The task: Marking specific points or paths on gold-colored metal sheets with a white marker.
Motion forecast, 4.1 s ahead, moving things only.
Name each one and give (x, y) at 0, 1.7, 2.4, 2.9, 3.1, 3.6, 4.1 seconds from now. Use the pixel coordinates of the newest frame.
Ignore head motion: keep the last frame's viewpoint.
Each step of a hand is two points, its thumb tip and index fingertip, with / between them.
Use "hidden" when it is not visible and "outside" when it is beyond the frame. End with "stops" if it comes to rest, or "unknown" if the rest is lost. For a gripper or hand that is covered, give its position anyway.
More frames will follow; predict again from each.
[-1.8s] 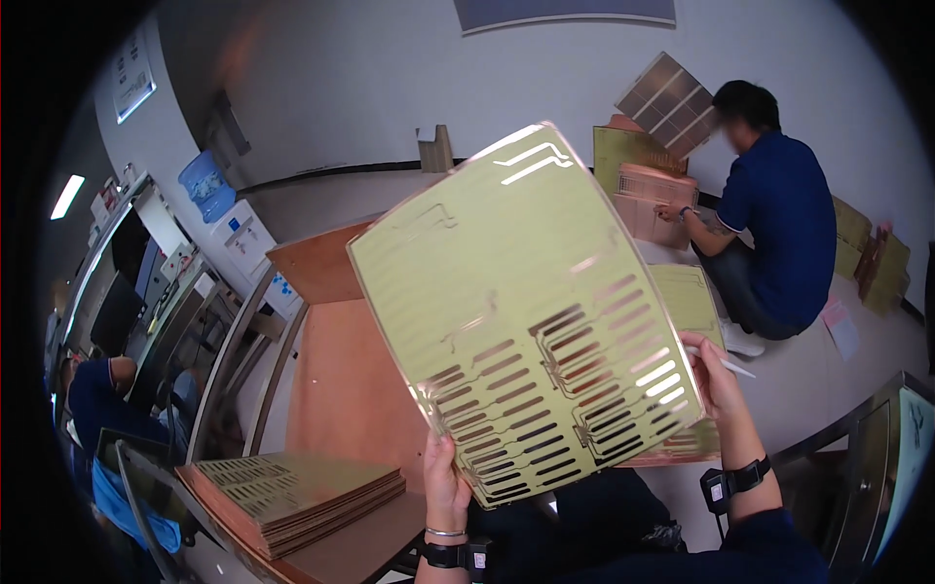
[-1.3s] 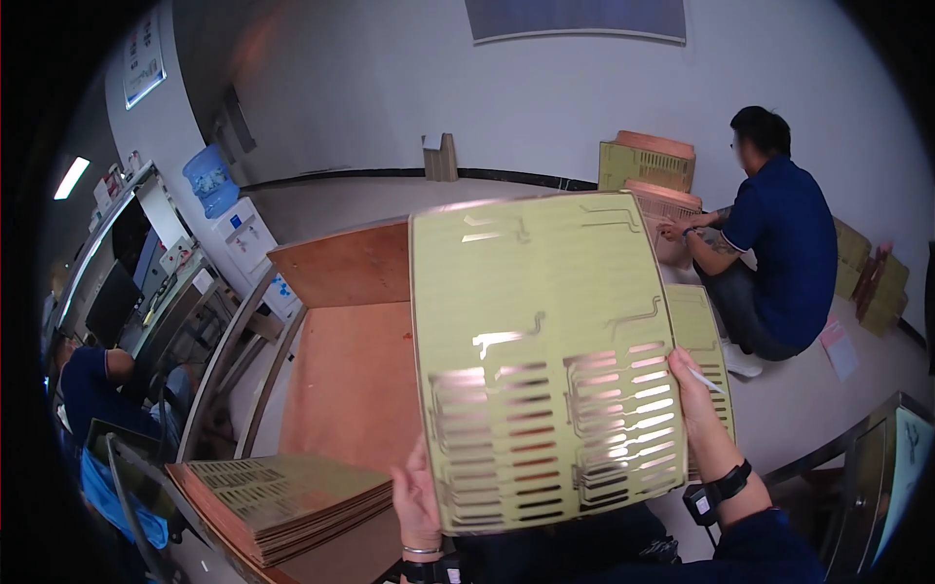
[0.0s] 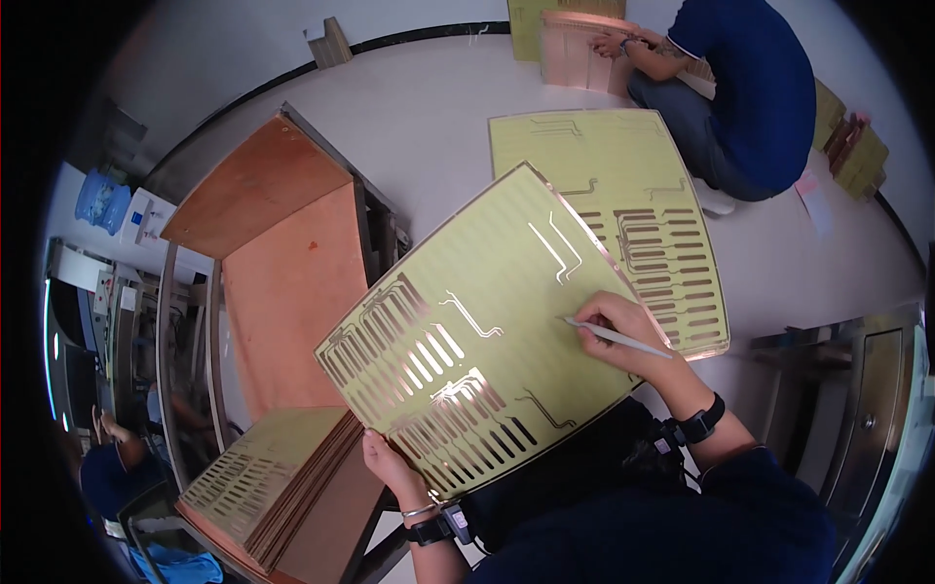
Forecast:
yellow-green sheet with copper traces: (479, 333) (486, 337) (481, 332) (492, 316) (492, 318) (483, 317) (468, 310)
white pen-shaped marker: (618, 337) (649, 320) (646, 328) (540, 410) (590, 306) (686, 251) (697, 245)
left hand: (369, 430)/(385, 421) (360, 429)/(373, 415) (362, 429)/(378, 423) (367, 401)/(385, 399) (368, 402)/(387, 408) (365, 403)/(385, 408) (363, 411)/(376, 402)
right hand: (583, 332)/(586, 323) (613, 301)/(619, 295) (603, 313)/(611, 307) (518, 391)/(493, 380) (577, 289)/(566, 260) (645, 228)/(629, 224) (648, 215)/(636, 208)

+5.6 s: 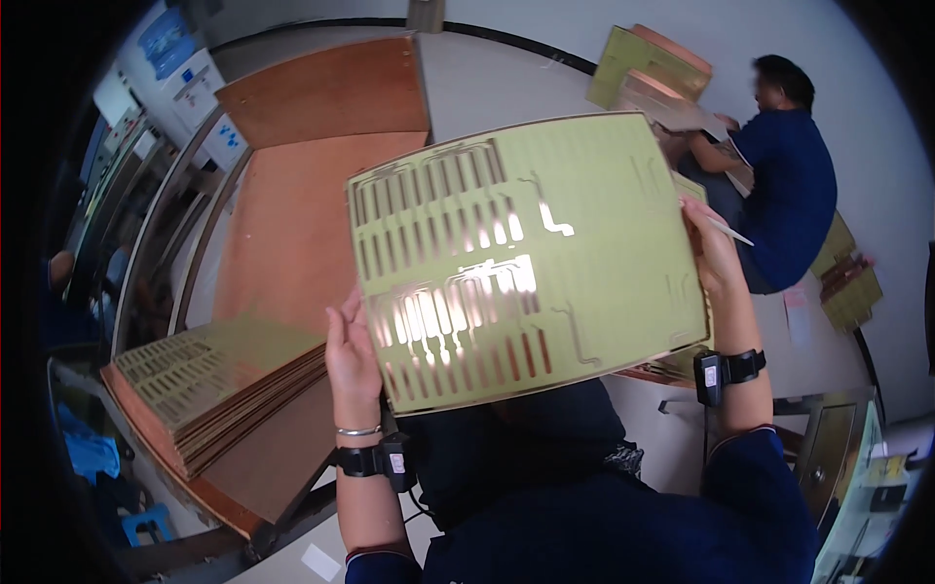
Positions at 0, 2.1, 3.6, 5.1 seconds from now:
yellow-green sheet with copper traces: (523, 260) (481, 200) (552, 298) (539, 275)
white pen-shaped marker: (726, 229) (722, 278) (538, 273) (524, 261)
left hand: (328, 307)/(368, 280) (336, 322)/(372, 278) (445, 313)/(460, 316) (465, 280)/(476, 268)
right hand: (688, 206)/(674, 196) (681, 235)/(665, 222) (512, 270)/(504, 255) (500, 250)/(493, 239)

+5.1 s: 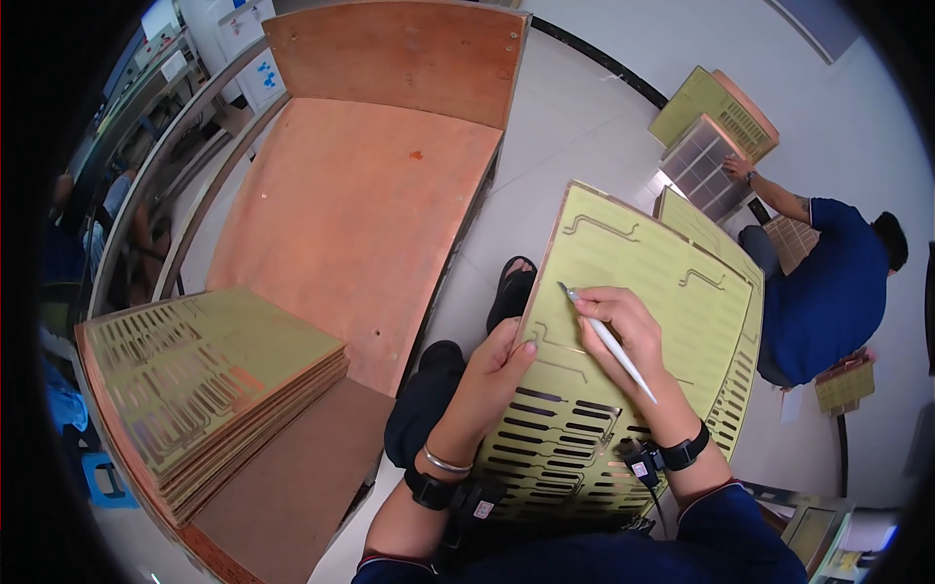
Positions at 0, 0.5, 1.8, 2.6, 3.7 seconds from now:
yellow-green sheet with copper traces: (617, 358) (620, 363) (624, 370) stops
white pen-shaped marker: (609, 343) (628, 308) (664, 282) (659, 305) (636, 288)
left hand: (535, 343)/(546, 328) (529, 348)/(537, 329) (522, 352)/(528, 333) stops
right hand: (582, 320)/(583, 310) (598, 281)/(596, 268) (629, 255)/(631, 246) (630, 276)/(629, 266) (607, 261)/(605, 252)

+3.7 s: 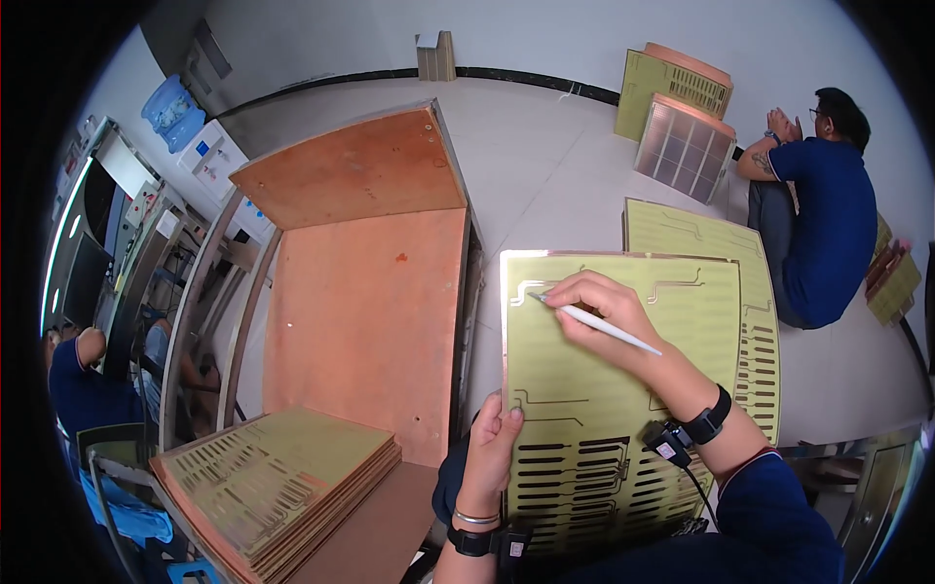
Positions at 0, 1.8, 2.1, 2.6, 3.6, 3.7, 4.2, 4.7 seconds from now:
white pen-shaped marker: (598, 324) (628, 306) (603, 313) (541, 398) (652, 323) (653, 325) (654, 317) (645, 308)
left hand: (520, 410)/(525, 389) (517, 411)/(520, 388) (516, 412)/(521, 389) (466, 408)/(507, 390) (504, 413)/(509, 390) (506, 414)/(510, 389) stops
right hand: (564, 310)/(557, 304) (578, 304)/(578, 295) (557, 306)/(561, 301) (536, 384)/(508, 369) (617, 298)/(621, 292) (618, 298)/(623, 292) (615, 293)/(618, 288) (607, 286)/(608, 280)

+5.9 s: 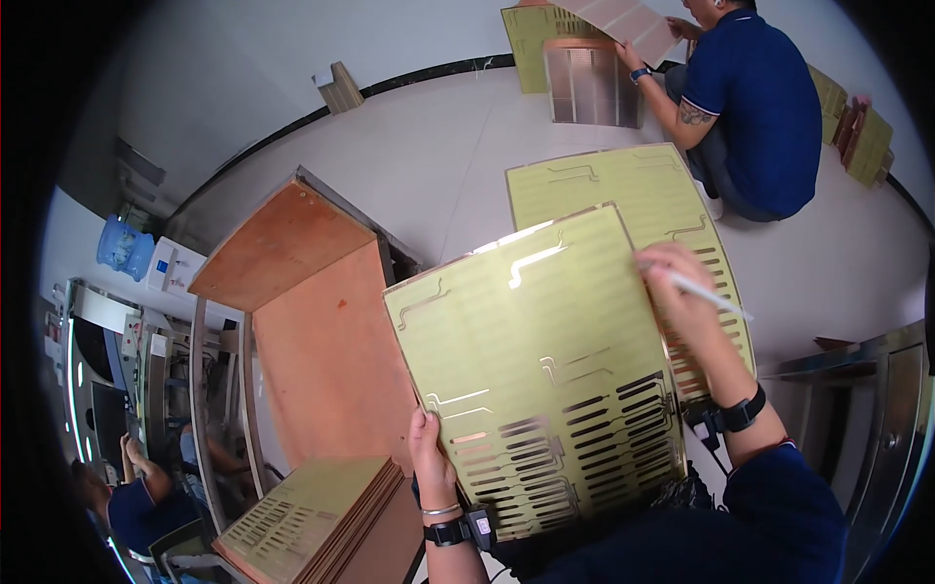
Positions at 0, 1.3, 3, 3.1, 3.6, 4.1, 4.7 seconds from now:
yellow-green sheet with copper traces: (538, 372) (534, 372) (542, 380) (537, 377) (494, 287) (514, 355) (524, 352)
white pen-shaped marker: (701, 292) (622, 351) (687, 281) (698, 275) (713, 311) (572, 426) (731, 330)
left hand: (430, 414)/(438, 401) (431, 416)/(437, 402) (444, 432)/(439, 411) (434, 439)/(426, 413) (419, 449)/(425, 425) (402, 450)/(417, 451) (392, 438)/(408, 443)
right hand: (648, 272)/(641, 256) (591, 329)/(589, 323) (649, 254)/(634, 256) (657, 241)/(639, 250) (687, 261)/(671, 242) (569, 388)/(543, 369) (690, 317)/(682, 300)

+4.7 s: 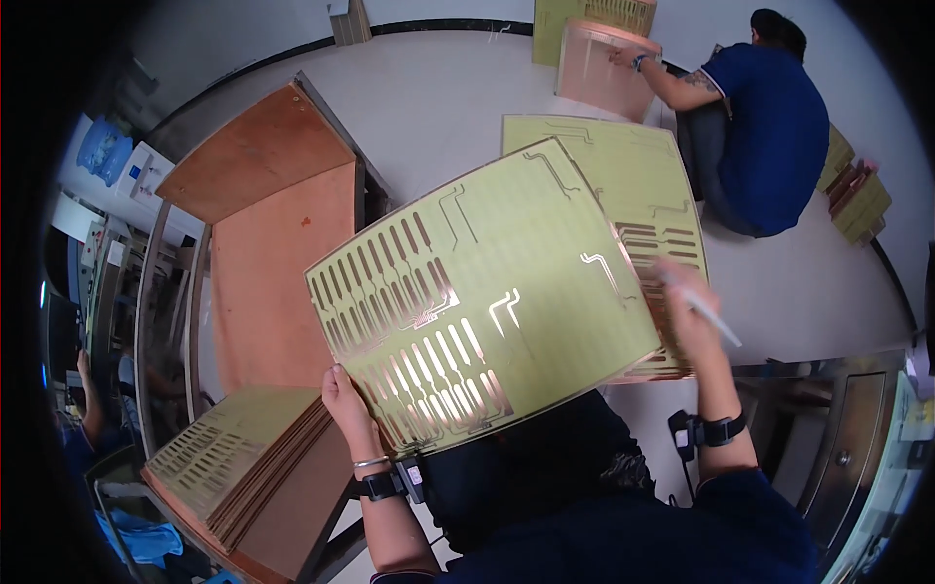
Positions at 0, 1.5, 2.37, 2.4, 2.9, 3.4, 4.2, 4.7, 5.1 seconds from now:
white pen-shaped marker: (701, 308) (612, 363) (554, 392) (545, 422) (592, 404) (587, 401) (584, 403) stops
right hand: (663, 287)/(657, 269) (586, 346)/(577, 339) (546, 385)/(523, 368) (537, 419)/(511, 407) (559, 397)/(547, 387) (556, 392)/(551, 386) (550, 394)/(547, 393) stops

